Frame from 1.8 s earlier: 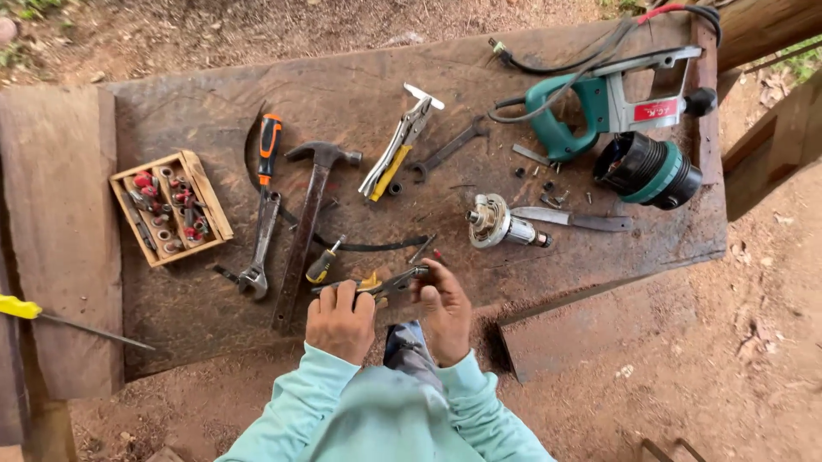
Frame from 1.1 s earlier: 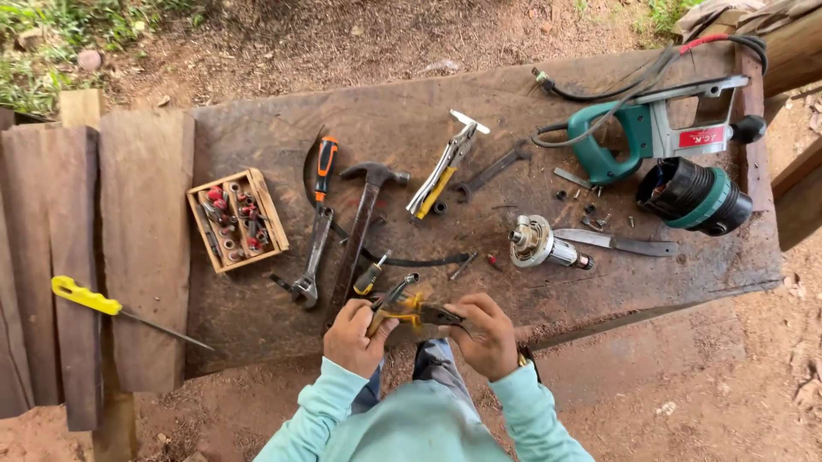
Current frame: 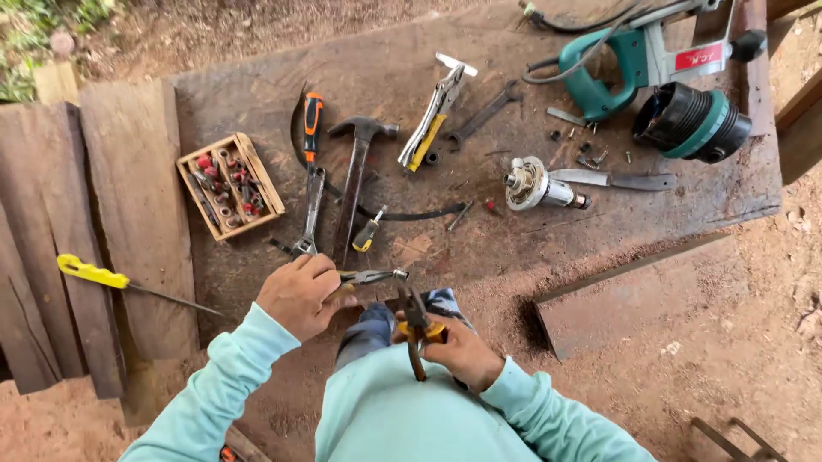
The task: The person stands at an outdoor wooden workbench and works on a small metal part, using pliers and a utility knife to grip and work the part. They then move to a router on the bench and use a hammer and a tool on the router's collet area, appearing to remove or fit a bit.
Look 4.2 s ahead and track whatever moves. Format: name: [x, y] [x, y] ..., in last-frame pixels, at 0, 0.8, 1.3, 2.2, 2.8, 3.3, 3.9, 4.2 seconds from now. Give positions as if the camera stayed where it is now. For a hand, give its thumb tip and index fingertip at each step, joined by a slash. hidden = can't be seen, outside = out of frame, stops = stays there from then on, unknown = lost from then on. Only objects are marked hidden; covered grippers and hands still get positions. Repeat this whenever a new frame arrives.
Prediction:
yellow-and-black combination pliers: [417, 329] [422, 327] [444, 337] [461, 313] [460, 308] [462, 298] [472, 303] [464, 299]
needle-nose pliers with worn handles: [352, 278] [342, 284] [357, 304] [350, 336] [356, 333] [364, 319] stops
small metal collet: [399, 273] [390, 289] [415, 314] [413, 311] [410, 309] [410, 292] [415, 310] [411, 306]
left hand: [350, 298]/[332, 285] [322, 297]/[314, 287] [333, 308]/[321, 300] [354, 363]/[330, 371] [362, 360]/[334, 370] [357, 338]/[336, 346] [365, 355]/[335, 352] [367, 344]/[346, 345]
right hand: [427, 354]/[401, 318] [420, 354]/[412, 345] [422, 346]/[434, 342] [460, 318]/[464, 301] [464, 309]/[471, 298] [469, 302]/[472, 291] [482, 297]/[488, 292] [481, 287]/[486, 285]

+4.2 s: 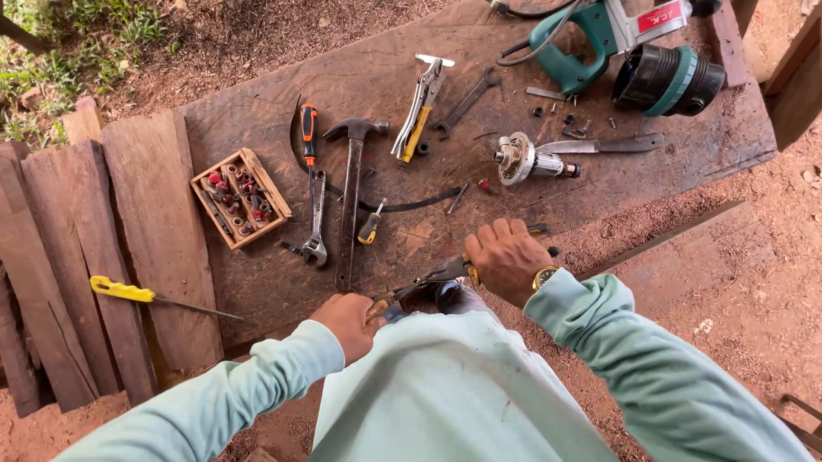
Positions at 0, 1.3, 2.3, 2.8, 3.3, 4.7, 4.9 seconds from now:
yellow-and-black combination pliers: [469, 266] [480, 285] [483, 276] [483, 283] [486, 280] [479, 264] [488, 274]
needle-nose pliers with worn handles: [383, 304] [389, 320] [391, 308] [391, 321] [393, 318] [404, 298] [403, 313]
small metal collet: [420, 281] [435, 299] [434, 281] [439, 303] [439, 297] [438, 273] [445, 294]
left hand: [384, 323]/[366, 328] [395, 341]/[371, 348] [393, 326]/[372, 330] [397, 343]/[375, 347] [404, 333]/[385, 320] [404, 317]/[395, 314] [406, 329]/[393, 324]
right hand: [482, 251]/[487, 249] [487, 283]/[485, 270] [490, 276]/[487, 263] [489, 278]/[490, 268] [494, 272]/[492, 263] [491, 261]/[489, 252] [494, 268]/[491, 259]

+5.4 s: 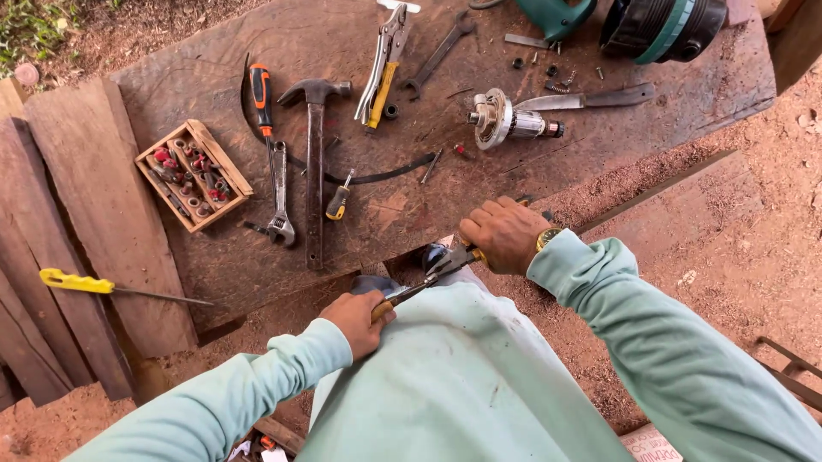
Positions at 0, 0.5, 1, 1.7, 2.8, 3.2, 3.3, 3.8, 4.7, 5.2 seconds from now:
yellow-and-black combination pliers: [471, 254] [471, 249] [488, 263] [476, 258] [433, 287] [406, 270] [404, 272] [415, 271] [444, 227] [444, 229]
needle-nose pliers with worn handles: [388, 303] [387, 298] [363, 261] [380, 213] [370, 232] stops
small metal collet: [430, 277] [431, 270] [457, 278] hidden [458, 232] [469, 240] [468, 240] [481, 228] [466, 254] [476, 250]
left hand: [392, 316]/[381, 314] [390, 309]/[375, 308] [374, 270]/[354, 255] [421, 249]/[392, 214] [447, 304]/[436, 286] [423, 306]/[417, 292] [410, 309]/[411, 284] [412, 315]/[412, 272] [458, 262]/[454, 245] [455, 262]/[452, 246]
right hand: [477, 243]/[478, 234] [479, 238]/[483, 232] [484, 265]/[479, 247] [458, 283]/[459, 279] [458, 245]/[452, 230] [467, 250]/[468, 230] [466, 250]/[467, 229] [492, 237]/[479, 224] [470, 268]/[474, 246] [480, 259]/[481, 241]

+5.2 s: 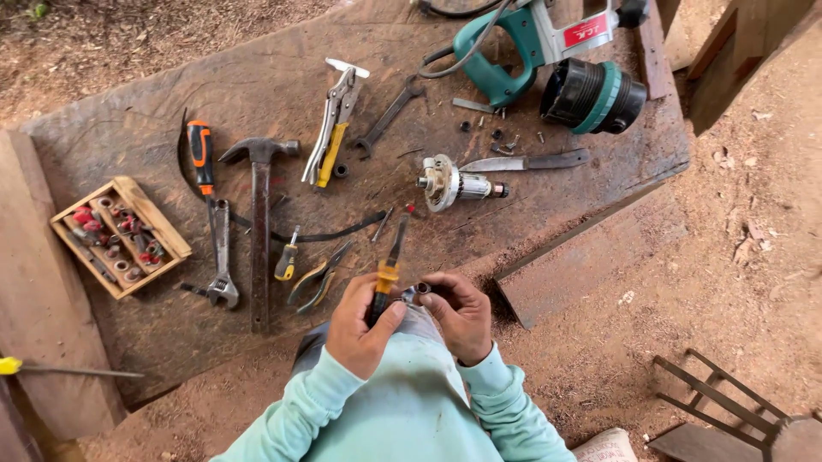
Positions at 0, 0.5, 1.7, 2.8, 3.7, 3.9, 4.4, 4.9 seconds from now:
yellow-and-black combination pliers: [387, 275] [393, 305] [379, 270] hidden [370, 264] [370, 264] [370, 264] [375, 272]
small metal collet: [421, 289] [431, 261] [436, 285] [455, 261] [451, 269] [450, 266] [444, 261] [448, 268]
small red router bit: [411, 209] [411, 209] [411, 209] hidden [435, 270] [437, 265] [434, 269] hidden
left hand: [399, 307]/[396, 290] [393, 324]/[382, 322] [386, 295]/[372, 285] [411, 231]/[408, 224] [435, 279]/[429, 272] [436, 276]/[431, 271] [429, 280]/[428, 267] [370, 298]/[355, 265]
right hand: [424, 299]/[426, 281] [430, 268]/[438, 259] [437, 294]/[439, 278] [462, 270]/[456, 255] [461, 274]/[456, 262] [459, 271]/[454, 260] [442, 276]/[438, 259] [438, 272]/[444, 259]

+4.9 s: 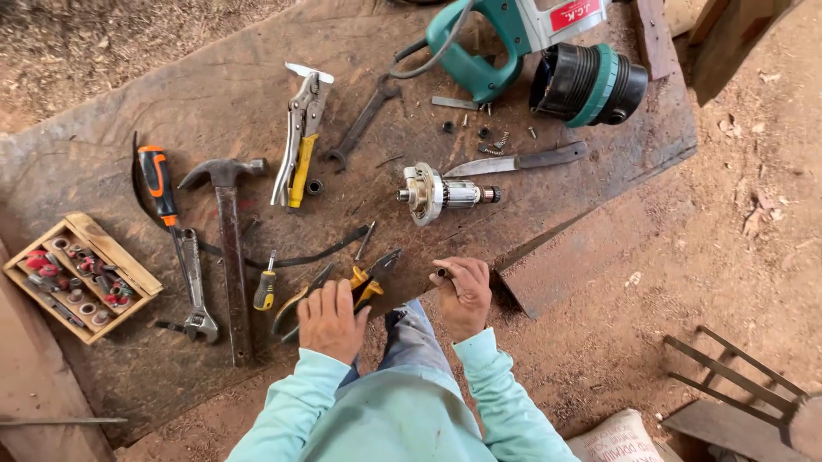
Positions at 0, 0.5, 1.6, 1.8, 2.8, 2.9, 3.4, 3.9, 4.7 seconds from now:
yellow-and-black combination pliers: [365, 284] [411, 284] [358, 286] [358, 286] [405, 322] [406, 321] [402, 319] [398, 319] [402, 307]
small metal collet: [442, 272] [439, 274] [427, 289] [424, 291] [442, 312] [442, 312] [440, 311] [441, 311] [440, 305]
left hand: [365, 309]/[345, 277] [410, 311]/[390, 272] [309, 332]/[289, 319] [298, 338]/[281, 329] [398, 342]/[393, 328] [398, 341]/[391, 332] [395, 340]/[384, 337] [394, 337]/[381, 334] [400, 324]/[384, 325]
right hand: [432, 276]/[436, 263] [430, 273]/[432, 265] [428, 303]/[433, 294] [424, 303]/[428, 294] [431, 306]/[439, 298] stops

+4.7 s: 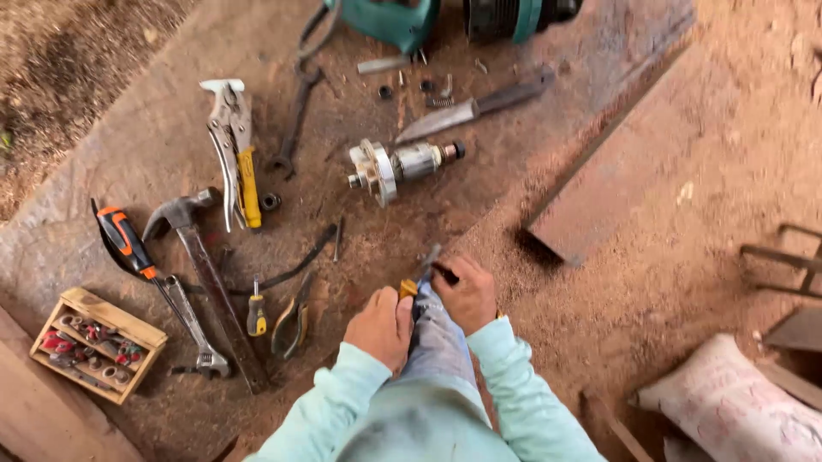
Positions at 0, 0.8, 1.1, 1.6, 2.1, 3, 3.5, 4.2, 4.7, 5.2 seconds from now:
yellow-and-black combination pliers: [411, 285] [329, 271] stops
small metal collet: [444, 273] [416, 292] [406, 295] [397, 295] [389, 293] [414, 253] [418, 249] [524, 236] [540, 238] [552, 110]
claw hammer: [209, 278] [209, 278] [209, 278] [209, 278] [209, 278] [209, 278] [197, 254] [436, 246] [476, 191] [484, 151]
left hand: [406, 303]/[393, 307] [412, 302]/[406, 282] [404, 296]/[406, 282] [386, 289]/[398, 286] [380, 289]/[389, 285] [364, 291]/[345, 285] [222, 257]/[187, 256] [440, 267]/[427, 237] [473, 206]/[468, 178] [456, 197]/[442, 177]
right hand: [433, 274]/[438, 267] [425, 297]/[421, 282] [416, 304]/[415, 290] [403, 304]/[412, 297] [392, 305]/[397, 288] [424, 264]/[422, 261] [428, 261]/[424, 259] [532, 253]/[515, 255] [544, 249]/[534, 251] [566, 118]/[563, 111]

